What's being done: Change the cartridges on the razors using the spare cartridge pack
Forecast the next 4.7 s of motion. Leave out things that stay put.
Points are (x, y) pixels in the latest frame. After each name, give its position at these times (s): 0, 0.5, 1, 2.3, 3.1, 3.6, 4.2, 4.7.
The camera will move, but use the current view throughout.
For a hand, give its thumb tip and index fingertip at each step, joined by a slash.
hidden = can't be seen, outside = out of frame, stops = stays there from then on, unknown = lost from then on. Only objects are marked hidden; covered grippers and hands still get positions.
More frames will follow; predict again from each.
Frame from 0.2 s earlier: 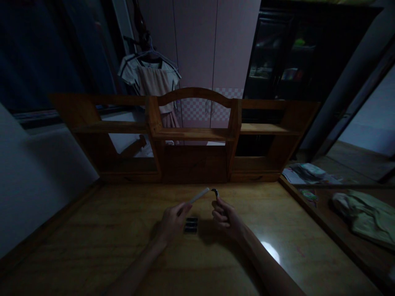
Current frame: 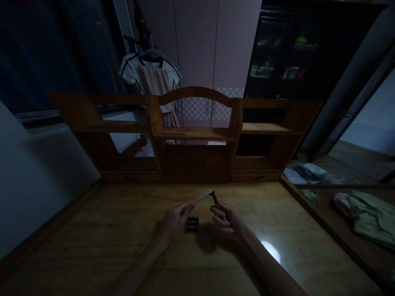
slim white stick-shaped tool: (193, 202) (194, 203) (185, 196) (171, 237) (168, 241) stops
black and silver razor handle: (217, 203) (219, 204) (223, 202) (232, 204) (233, 203) (232, 203) (233, 202) (229, 202)
small dark razor cartridge: (191, 229) (191, 229) (191, 229) (191, 229) hidden hidden hidden (196, 202)
left hand: (192, 206)/(192, 211) (193, 207)/(192, 212) (186, 200)/(183, 205) (173, 237)/(165, 245) (191, 231)/(196, 225) (190, 230)/(194, 227) (191, 230)/(194, 227) (196, 206)/(193, 204)
right hand: (218, 200)/(223, 214) (220, 198)/(224, 213) (223, 197)/(227, 213) (230, 195)/(233, 208) (231, 194)/(232, 205) (230, 194)/(231, 205) (230, 194)/(231, 205) (227, 195)/(226, 204)

